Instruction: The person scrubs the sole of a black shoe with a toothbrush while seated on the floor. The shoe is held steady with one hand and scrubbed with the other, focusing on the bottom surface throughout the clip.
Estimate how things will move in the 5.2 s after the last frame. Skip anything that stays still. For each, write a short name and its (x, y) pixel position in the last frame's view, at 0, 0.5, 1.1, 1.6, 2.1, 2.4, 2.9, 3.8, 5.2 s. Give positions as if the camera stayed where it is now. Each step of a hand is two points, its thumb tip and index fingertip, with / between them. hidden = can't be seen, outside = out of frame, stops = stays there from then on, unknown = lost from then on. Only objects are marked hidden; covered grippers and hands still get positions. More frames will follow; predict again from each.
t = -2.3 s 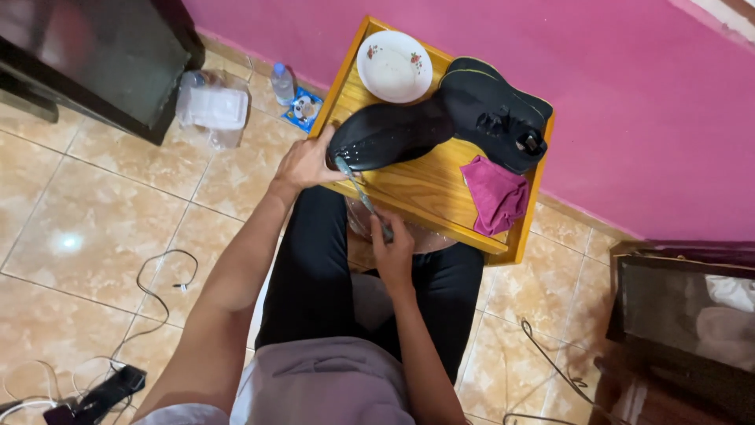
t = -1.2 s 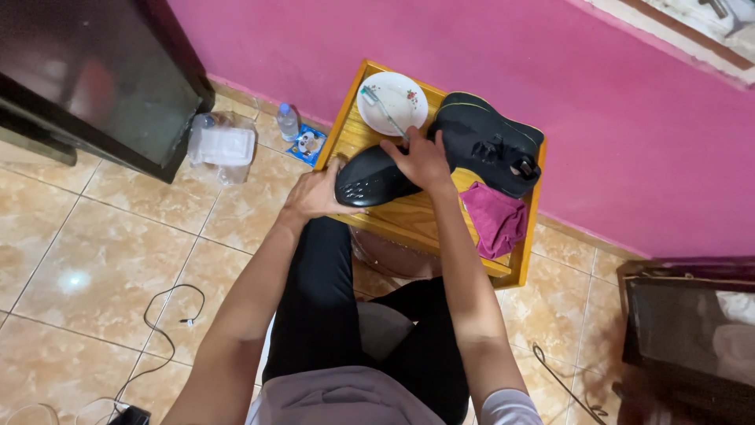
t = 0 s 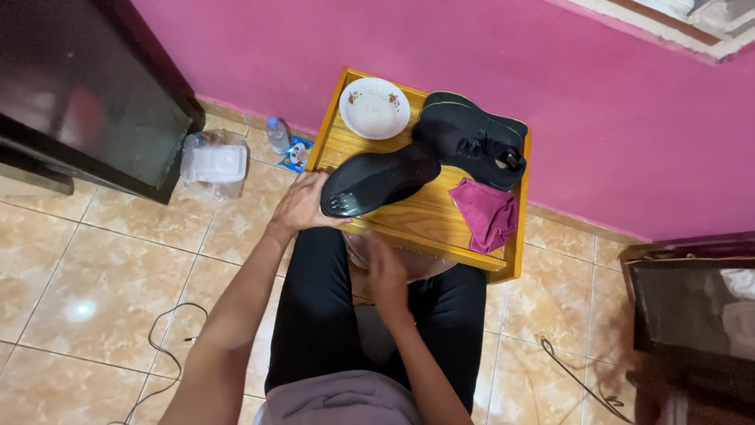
teal toothbrush: (357, 229) (352, 237) (362, 229) (354, 232) (403, 220) (414, 227) (375, 230) (409, 224) (349, 237)
right hand: (371, 248)/(367, 233) (361, 257)/(359, 237) (376, 251)/(379, 234) (361, 251)/(365, 237) (406, 238)/(406, 223) (416, 250)/(419, 233) (379, 254)/(380, 237) (409, 248)/(414, 230) (360, 258)/(359, 240)

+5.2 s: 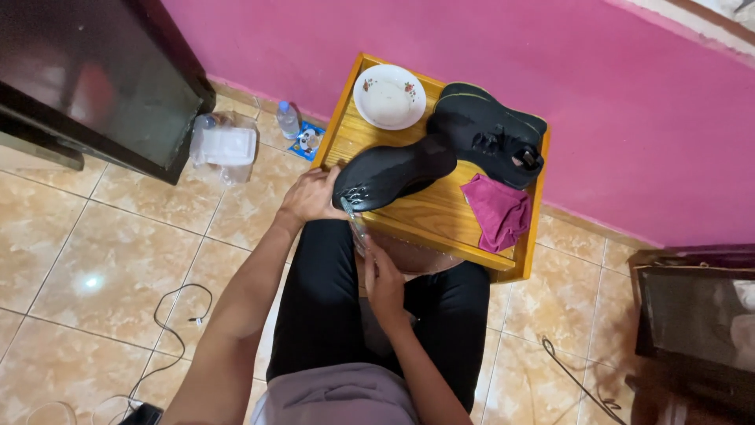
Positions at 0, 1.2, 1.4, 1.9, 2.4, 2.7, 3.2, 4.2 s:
teal toothbrush: (357, 230) (364, 233) (372, 228) (390, 220) (390, 219) (414, 217) (377, 227) (444, 201)
right hand: (368, 252)/(367, 234) (373, 253)/(374, 238) (380, 255)/(383, 238) (391, 243)/(393, 227) (393, 243)/(394, 225) (416, 238)/(416, 228) (383, 247)/(383, 237) (447, 218)/(447, 207)

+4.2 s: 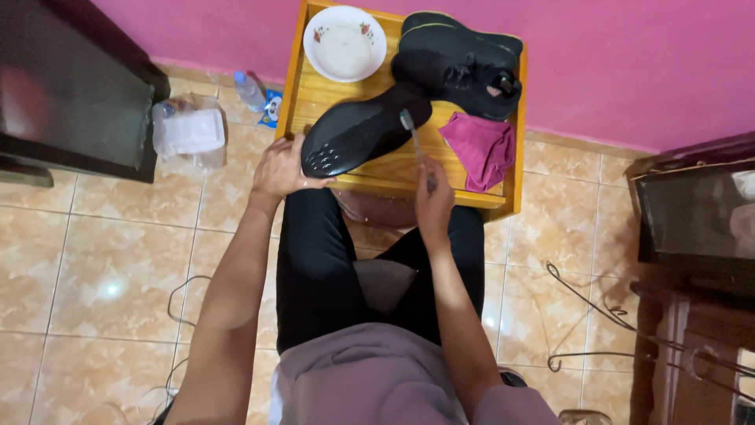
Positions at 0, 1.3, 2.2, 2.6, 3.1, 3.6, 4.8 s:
teal toothbrush: (418, 148) (366, 176) (402, 153) (350, 190) (388, 162) (352, 182) (377, 164)
right hand: (423, 165)/(421, 154) (372, 198)/(370, 184) (403, 171)/(409, 167) (362, 215)/(363, 201) (394, 186)/(391, 175) (365, 203)/(361, 183) (386, 186)/(386, 167)

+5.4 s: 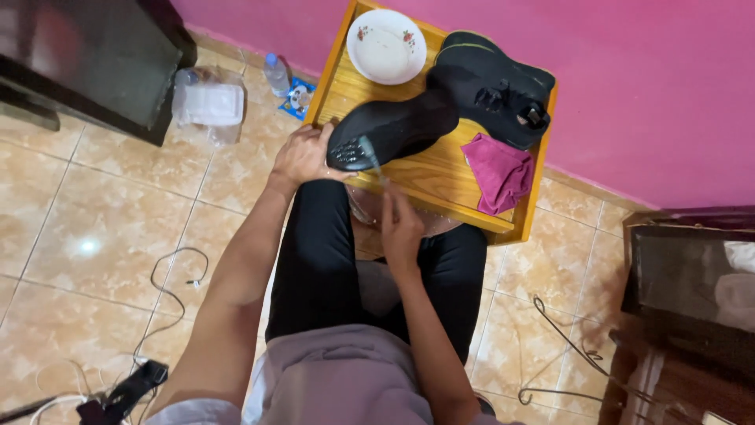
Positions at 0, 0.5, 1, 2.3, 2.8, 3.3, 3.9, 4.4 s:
teal toothbrush: (380, 174) (353, 187) (356, 188) (460, 144) (440, 155) (447, 144) (444, 149) (364, 180)
right hand: (388, 198)/(388, 180) (366, 205)/(364, 188) (363, 203)/(365, 188) (461, 159)/(462, 150) (440, 174)/(436, 168) (449, 160)/(447, 157) (446, 166)/(447, 157) (376, 201)/(374, 188)

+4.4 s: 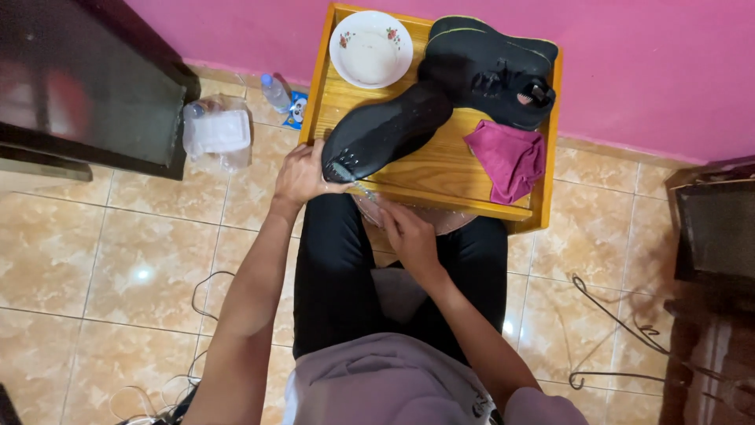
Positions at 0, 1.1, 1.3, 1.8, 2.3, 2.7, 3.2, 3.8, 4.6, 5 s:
teal toothbrush: (365, 192) (402, 170) (459, 127) (461, 126) (462, 128) (416, 160) (375, 190) (367, 196) stops
right hand: (380, 213)/(376, 200) (408, 192)/(404, 179) (462, 146)/(461, 134) (463, 141)/(461, 136) (465, 145)/(464, 137) (421, 182)/(420, 171) (389, 212)/(389, 209) (377, 218)/(375, 200) (379, 203)/(380, 196) (382, 207)/(384, 204)

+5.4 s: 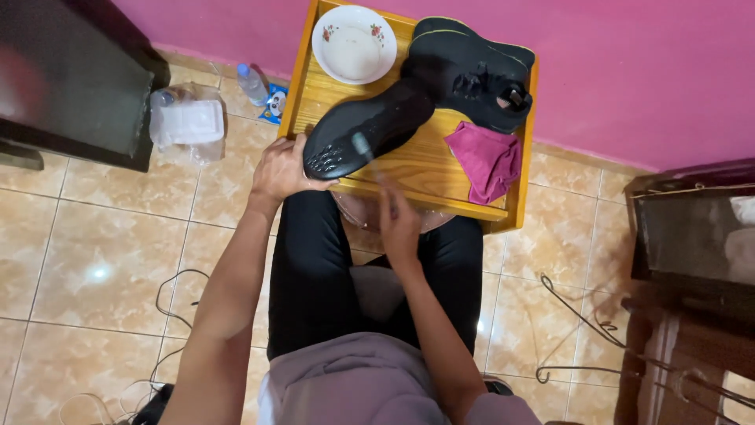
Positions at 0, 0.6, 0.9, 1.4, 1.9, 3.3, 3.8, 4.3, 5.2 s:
teal toothbrush: (376, 170) (364, 176) (356, 178) (349, 191) (346, 192) (417, 135) (348, 187) (419, 141) (355, 186)
right hand: (382, 188)/(379, 179) (373, 201)/(369, 187) (369, 204)/(365, 187) (361, 211)/(359, 194) (356, 213)/(355, 197) (422, 153)/(423, 144) (359, 211)/(357, 200) (420, 155)/(419, 151) (363, 211)/(365, 202)

